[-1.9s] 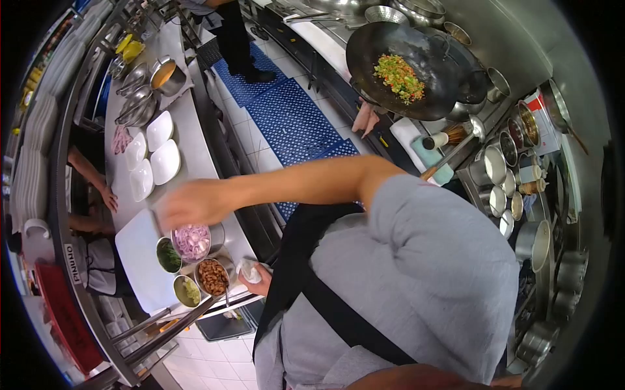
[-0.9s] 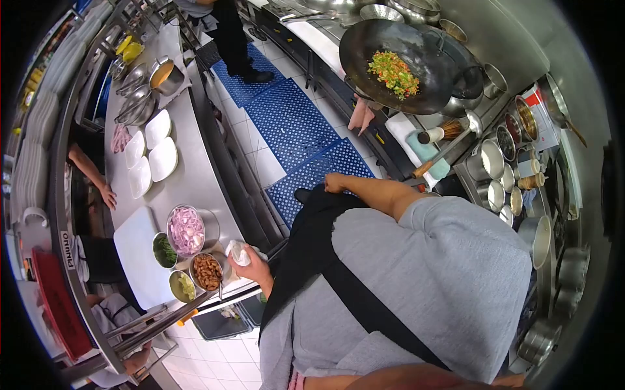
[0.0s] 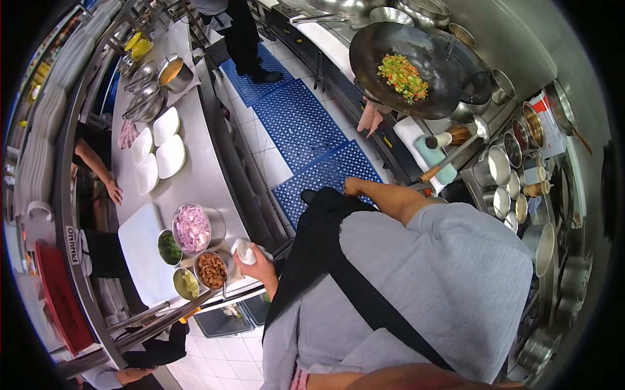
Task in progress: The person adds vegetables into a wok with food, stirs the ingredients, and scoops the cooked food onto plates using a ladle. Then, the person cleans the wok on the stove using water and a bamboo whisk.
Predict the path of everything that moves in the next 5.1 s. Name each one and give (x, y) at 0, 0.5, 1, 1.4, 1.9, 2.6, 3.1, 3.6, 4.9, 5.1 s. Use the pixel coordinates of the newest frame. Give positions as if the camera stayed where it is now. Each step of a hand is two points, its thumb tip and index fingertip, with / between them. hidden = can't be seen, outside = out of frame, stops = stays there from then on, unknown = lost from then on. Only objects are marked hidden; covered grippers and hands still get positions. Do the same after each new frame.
right hand: (343, 194)/(348, 194) (346, 196)/(350, 194) (343, 192)/(348, 194) (344, 193)/(351, 193) (342, 192)/(350, 192) (341, 191)/(349, 192) (341, 194)/(346, 194) (345, 194)/(346, 191) (308, 199)/(312, 199) (307, 200)/(311, 200)

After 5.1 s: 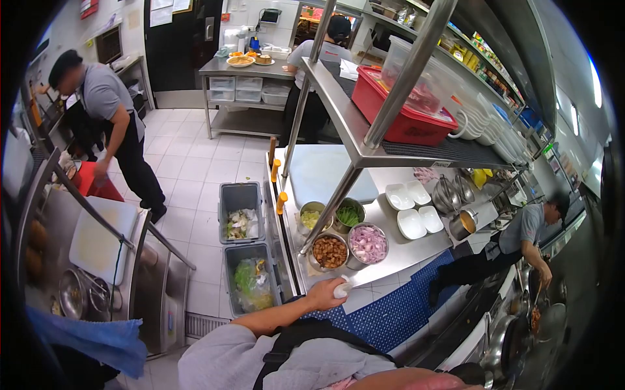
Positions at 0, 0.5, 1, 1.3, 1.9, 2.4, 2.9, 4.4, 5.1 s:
white cloth: (342, 290) (308, 305) (155, 367) hidden hidden hidden hidden hidden hidden
left hand: (346, 297)/(345, 284) (318, 314)/(314, 301) (152, 361)/(146, 358) unknown
right hand: (349, 335)/(347, 338) (343, 331)/(341, 334) (321, 347)/(321, 345) (306, 348)/(307, 348) (260, 361)/(263, 359) (275, 362)/(278, 362) (273, 360)/(279, 359) unknown

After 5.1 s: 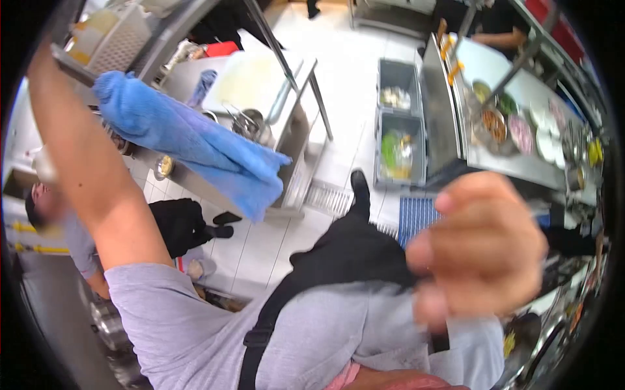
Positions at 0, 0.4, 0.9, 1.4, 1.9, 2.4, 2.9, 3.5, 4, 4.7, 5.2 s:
right hand: (400, 277)/(378, 284) (396, 234)/(399, 235) (392, 233)/(391, 231) (394, 235)/(394, 236) (393, 238)/(393, 239) (397, 236)/(398, 241) (398, 240)/(398, 241) (398, 240)/(398, 241) (398, 238)/(399, 241) (399, 242)/(398, 241) (396, 238)/(396, 239)

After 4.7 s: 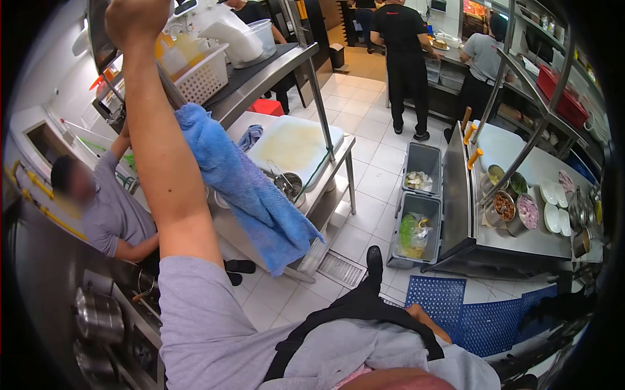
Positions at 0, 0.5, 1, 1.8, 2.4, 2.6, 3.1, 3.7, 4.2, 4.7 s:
white cloth: hidden hidden outside (305, 42) (391, 109) (443, 230) (431, 261) (446, 312) (464, 329) (516, 329)
left hand: outside outside outside outside (416, 122)/(409, 107) (443, 242)/(447, 233) (426, 269)/(430, 265) (435, 319)/(441, 316) (456, 335)/(460, 333) (517, 331)/(513, 336)
right hand: (403, 317)/(403, 315) (401, 312)/(401, 314) (402, 313)/(401, 314) (402, 307)/(400, 313) (402, 313)/(400, 322) (396, 352)/(398, 350) (354, 352)/(358, 353) (359, 351)/(358, 351) (366, 354)/(362, 352) (405, 371)/(404, 369)

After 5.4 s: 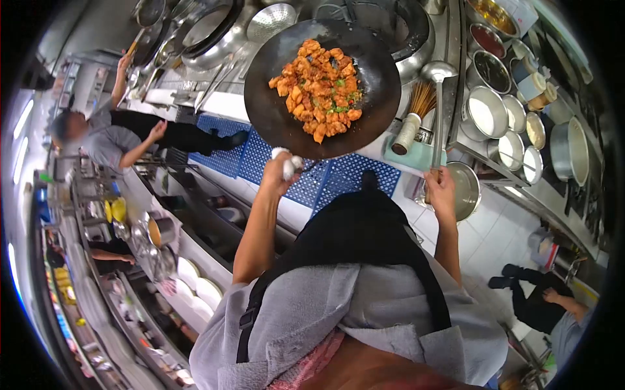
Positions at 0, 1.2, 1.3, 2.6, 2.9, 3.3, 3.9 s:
white cloth: (287, 163) (311, 84) (308, 73) (337, 57) (311, 94) (320, 87) (313, 75)
black wok with stir-fry: (322, 88) (325, 27) (323, 25) (354, 19) (332, 33) (337, 26) (330, 24)
long steel ladle with wooden handle: (438, 122) (348, 54) (348, 54) (374, 65) (376, 49) (360, 49) (370, 52)
left hand: (288, 152)/(294, 151) (313, 68)/(317, 69) (310, 61)/(314, 63) (337, 49)/(340, 50) (315, 74)/(319, 76) (321, 82)/(324, 79) (315, 69)/(320, 70)
right hand: (427, 174)/(430, 170) (356, 100)/(363, 77) (358, 108)/(366, 86) (408, 113)/(405, 89) (407, 97)/(407, 77) (378, 100)/(380, 76) (390, 113)/(397, 90)

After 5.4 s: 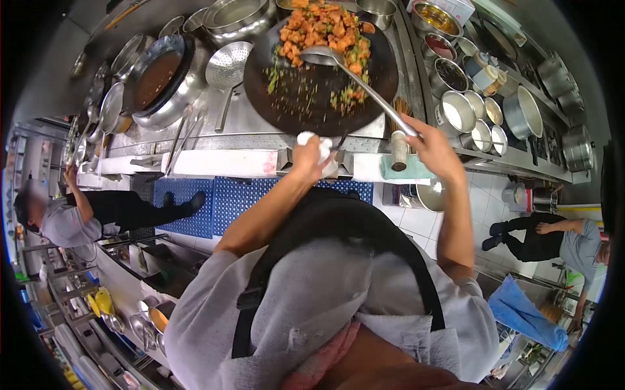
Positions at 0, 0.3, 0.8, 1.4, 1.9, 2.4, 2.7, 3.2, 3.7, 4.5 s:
white cloth: (315, 144) (320, 101) (321, 101) (317, 123) (317, 92) (321, 102) (318, 96) (317, 93) (318, 95) (316, 89)
black wok with stir-fry: (321, 73) (323, 54) (326, 55) (325, 60) (324, 51) stops
long steel ladle with wooden handle: (365, 87) (365, 95) (358, 90) (366, 81) (361, 88) (359, 84) (405, 99) (375, 95) (373, 101) (336, 54)
left hand: (320, 131)/(322, 128) (321, 99)/(322, 98) (321, 97)/(324, 97) (321, 113)/(322, 109) (319, 88)/(319, 87) (320, 98)/(322, 96) (319, 92)/(322, 93) (316, 88)/(320, 90) (317, 93)/(320, 94) (317, 83)/(319, 84)
right hand: (412, 140)/(408, 119) (418, 141)/(412, 121) (409, 132)/(403, 110) (414, 133)/(409, 111) (407, 130)/(402, 111) (407, 127)/(400, 108) (459, 143)/(448, 118) (433, 137)/(423, 115) (432, 147)/(424, 125) (355, 82)/(355, 70)

